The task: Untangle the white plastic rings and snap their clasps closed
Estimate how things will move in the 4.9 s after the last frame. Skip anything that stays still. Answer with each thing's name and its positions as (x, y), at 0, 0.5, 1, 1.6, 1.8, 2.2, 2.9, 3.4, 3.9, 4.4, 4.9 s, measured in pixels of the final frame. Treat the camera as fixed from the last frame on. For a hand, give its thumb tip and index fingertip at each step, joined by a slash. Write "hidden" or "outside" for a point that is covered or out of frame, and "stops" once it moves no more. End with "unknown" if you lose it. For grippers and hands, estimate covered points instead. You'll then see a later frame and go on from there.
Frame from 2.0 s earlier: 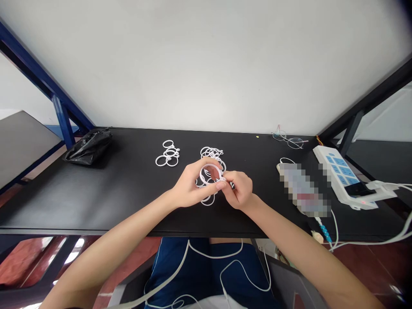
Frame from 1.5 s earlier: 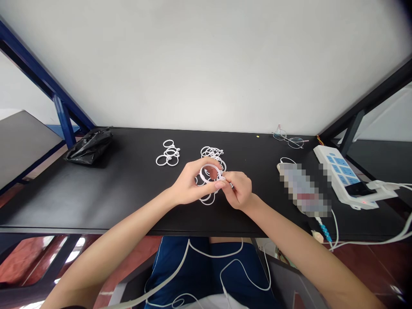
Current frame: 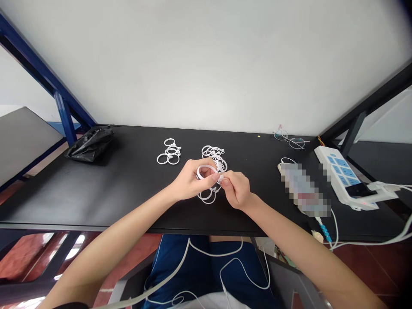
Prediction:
white plastic ring: (207, 173) (207, 173) (207, 174) (207, 173) (205, 172) (193, 156) (180, 161) hidden hidden hidden hidden
left hand: (220, 177)/(213, 179) (220, 176)/(212, 179) (220, 176)/(212, 179) (220, 177)/(213, 180) (218, 172)/(212, 176) (199, 160)/(195, 153) (184, 159)/(184, 159) stops
right hand: (224, 180)/(221, 188) (222, 180)/(219, 189) (222, 181)/(219, 189) (221, 181)/(220, 190) (234, 171)/(229, 180) (248, 160)/(239, 169) (219, 168)/(221, 160) (220, 168)/(221, 157) (220, 168)/(221, 157) (221, 166)/(219, 156) (223, 163)/(220, 165)

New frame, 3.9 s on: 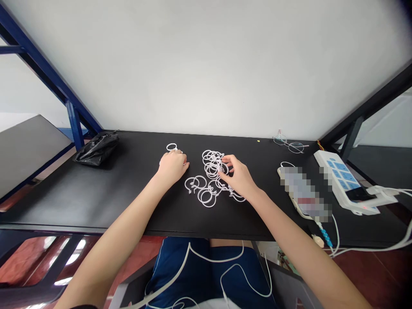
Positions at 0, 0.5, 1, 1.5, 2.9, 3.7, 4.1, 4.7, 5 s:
white plastic ring: (221, 168) (221, 165) (220, 165) (220, 166) (217, 168) (215, 170) (211, 165) stops
left hand: (186, 162)/(183, 165) (186, 163)/(183, 165) (186, 162)/(183, 164) (200, 159)/(199, 159) (220, 179)/(214, 169) (221, 182)/(217, 168) (215, 170)/(214, 162) (214, 167)/(217, 166) (217, 173)/(218, 169)
right hand: (220, 172)/(221, 161) (221, 170)/(219, 160) (222, 167)/(220, 169) (221, 166)/(220, 169) (220, 169)/(220, 166) (221, 169)/(223, 161) (218, 170)/(221, 164) (223, 171)/(221, 178) (222, 173)/(223, 180)

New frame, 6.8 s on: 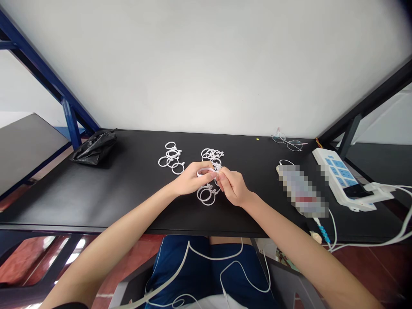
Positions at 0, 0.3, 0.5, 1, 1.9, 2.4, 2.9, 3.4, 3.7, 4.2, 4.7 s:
white plastic ring: (206, 173) (206, 174) (206, 174) (206, 174) (185, 154) (182, 156) (183, 159) stops
white plastic ring: hidden hidden hidden hidden (199, 179) (197, 176) (202, 173) (205, 170) stops
right hand: (219, 175)/(221, 185) (219, 175)/(221, 185) (219, 174)/(221, 185) (219, 174)/(221, 184) (198, 201)/(197, 192) (197, 202)/(195, 189) (202, 187)/(201, 186) (206, 180)/(206, 185) (207, 179)/(206, 181) (213, 174)/(207, 174) (214, 175)/(208, 168)

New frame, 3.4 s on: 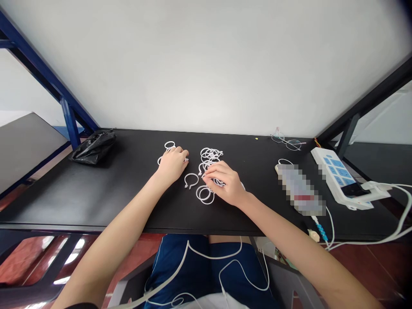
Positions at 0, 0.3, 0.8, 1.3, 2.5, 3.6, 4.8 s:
left hand: (185, 160)/(186, 157) (187, 160)/(187, 156) (208, 173)/(214, 158) (213, 175)/(217, 161) (215, 182)/(212, 175) (217, 172)/(210, 173) (215, 173)/(210, 174)
right hand: (205, 179)/(205, 184) (206, 178)/(204, 180) (211, 173)/(206, 173) (212, 173)/(207, 167) (214, 174)/(212, 172) (214, 173)/(215, 178) (215, 173)/(215, 180)

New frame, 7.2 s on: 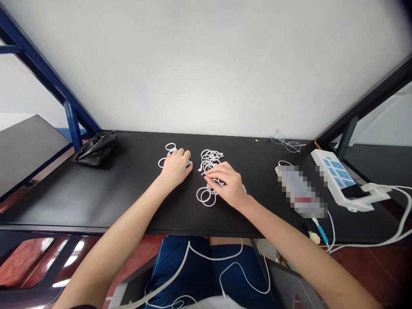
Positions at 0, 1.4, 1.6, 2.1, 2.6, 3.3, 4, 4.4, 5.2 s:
left hand: (190, 162)/(190, 160) (210, 177)/(215, 177) (209, 177)/(214, 177) (209, 180)/(204, 181) (213, 180)/(208, 178) (218, 181)/(209, 183) (220, 178)/(207, 184) (220, 178)/(206, 185) (213, 172)/(199, 180)
right hand: (207, 177)/(206, 181) (208, 180)/(207, 179) (208, 180)/(208, 181) (207, 182)/(209, 184) (212, 175)/(214, 182) (216, 174)/(218, 181) (219, 175)/(219, 186) (219, 176)/(220, 187) (220, 172)/(221, 183)

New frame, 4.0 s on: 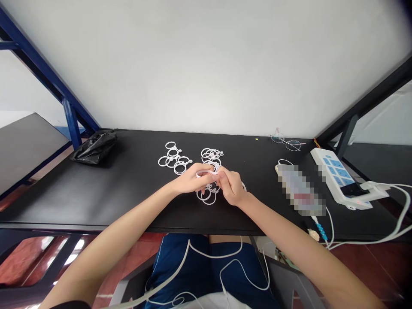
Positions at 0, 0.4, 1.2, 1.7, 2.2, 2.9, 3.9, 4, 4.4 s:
white plastic ring: (205, 174) (205, 174) (202, 171) (187, 149) (177, 154) (181, 158) hidden hidden hidden
pair of white plastic rings: (207, 195) (207, 195) (207, 195) (207, 195) (207, 195) (207, 195) (201, 170) (202, 171) (208, 178)
left hand: (221, 176)/(207, 183) (220, 176)/(206, 183) (213, 170)/(199, 178) (189, 145)/(187, 156) (191, 156)/(181, 153) (208, 190)/(205, 183) (210, 169)/(205, 166) (212, 172)/(205, 168) (210, 173)/(209, 173)
right hand: (219, 173)/(220, 184) (219, 174)/(220, 185) (221, 171)/(221, 181) (233, 161)/(233, 175) (234, 160)/(235, 174) (232, 159)/(234, 173) (224, 163)/(229, 172) (218, 167)/(220, 169) (212, 175)/(210, 171)

